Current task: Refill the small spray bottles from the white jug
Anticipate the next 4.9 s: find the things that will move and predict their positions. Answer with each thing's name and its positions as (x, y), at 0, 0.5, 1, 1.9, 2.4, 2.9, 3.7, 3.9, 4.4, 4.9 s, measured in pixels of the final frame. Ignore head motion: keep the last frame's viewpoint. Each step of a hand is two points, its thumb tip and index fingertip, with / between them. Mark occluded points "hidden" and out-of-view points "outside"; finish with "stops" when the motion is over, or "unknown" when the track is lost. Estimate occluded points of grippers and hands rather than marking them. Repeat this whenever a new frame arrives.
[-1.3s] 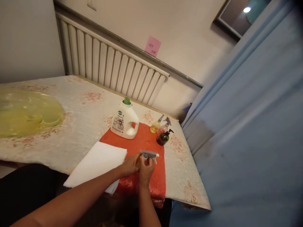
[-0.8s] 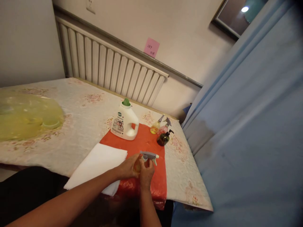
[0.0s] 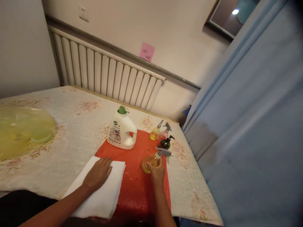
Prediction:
small amber spray bottle with gray trigger: (153, 161) (154, 140) stops
ribbed clear yellow bottle: hidden hidden hidden hidden hidden hidden hidden (142, 161) (134, 190) (132, 199)
gray and peach spray head with tube: hidden (125, 110) (125, 110) (125, 110) (122, 110) (129, 110) (153, 138) (164, 150) (159, 177) (158, 183)
right hand: (149, 162)/(156, 156) (151, 139)/(158, 136) (150, 139)/(158, 136) (143, 130)/(141, 128) (121, 114)/(123, 107) (128, 113)/(128, 113) unknown

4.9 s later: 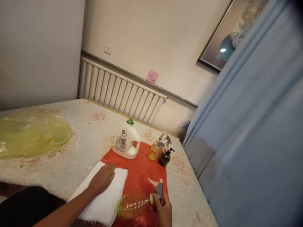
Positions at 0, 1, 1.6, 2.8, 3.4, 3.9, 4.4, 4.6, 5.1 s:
ribbed clear yellow bottle: (134, 205) (133, 211) (131, 212) (131, 214) (132, 222) outside outside stops
gray and peach spray head with tube: (159, 191) (158, 196) (157, 195) (155, 194) (152, 195) (151, 195) (147, 198) (147, 198) (145, 198)
left hand: (113, 172)/(116, 168) (114, 172)/(117, 169) (113, 172)/(117, 169) outside/(137, 202) outside/(131, 220) outside/(131, 220) outside/(129, 223) outside/(128, 224) outside/(129, 219)
right hand: (155, 193)/(154, 190) (154, 197)/(153, 194) (152, 198)/(152, 195) (149, 196)/(149, 197) (148, 200)/(146, 199) (146, 200)/(146, 202) (143, 205)/(143, 204) (142, 206)/(142, 204) (140, 207)/(142, 207)

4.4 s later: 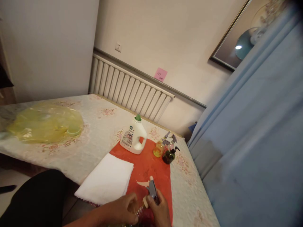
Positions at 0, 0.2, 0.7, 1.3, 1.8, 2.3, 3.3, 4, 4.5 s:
ribbed clear yellow bottle: (133, 216) (133, 217) (134, 216) (130, 219) (128, 220) (130, 220) outside (112, 224) (114, 226)
gray and peach spray head with tube: (152, 190) (151, 191) (149, 190) (148, 191) (146, 193) (147, 194) (156, 189) (169, 188) (165, 187)
left hand: (134, 223)/(135, 210) (132, 223)/(134, 211) (136, 223)/(135, 207) (135, 220)/(134, 212) (134, 221)/(135, 211) (135, 223)/(137, 215) (135, 215)/(136, 210) (128, 211)/(131, 208) (128, 217)/(132, 213)
right hand: (148, 196)/(148, 195) (147, 197)/(147, 195) (145, 197)/(146, 198) (144, 199)/(144, 196) (143, 201)/(142, 197) (143, 202)/(143, 199) (153, 191)/(151, 191) (168, 189)/(167, 185) (160, 191)/(161, 190)

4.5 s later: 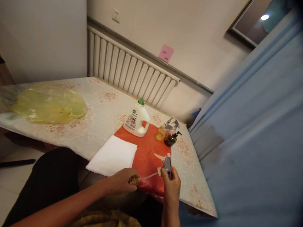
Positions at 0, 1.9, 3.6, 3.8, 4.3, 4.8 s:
ribbed clear yellow bottle: (121, 192) (124, 134) (127, 132) stops
gray and peach spray head with tube: (167, 165) hidden (150, 154) stops
white jug with green spout: (137, 120) (137, 120) (135, 119) (133, 116) (141, 107) (147, 129)
left hand: (133, 187)/(136, 184) (127, 130)/(128, 126) (127, 139)/(129, 126) stops

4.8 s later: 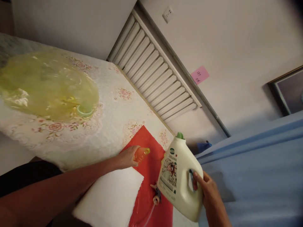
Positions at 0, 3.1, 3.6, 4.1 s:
white jug with green spout: (180, 178) (185, 188) stops
right hand: (192, 171)/(197, 183) (189, 173)/(183, 163) (189, 172)/(183, 161) (190, 171)/(184, 161)

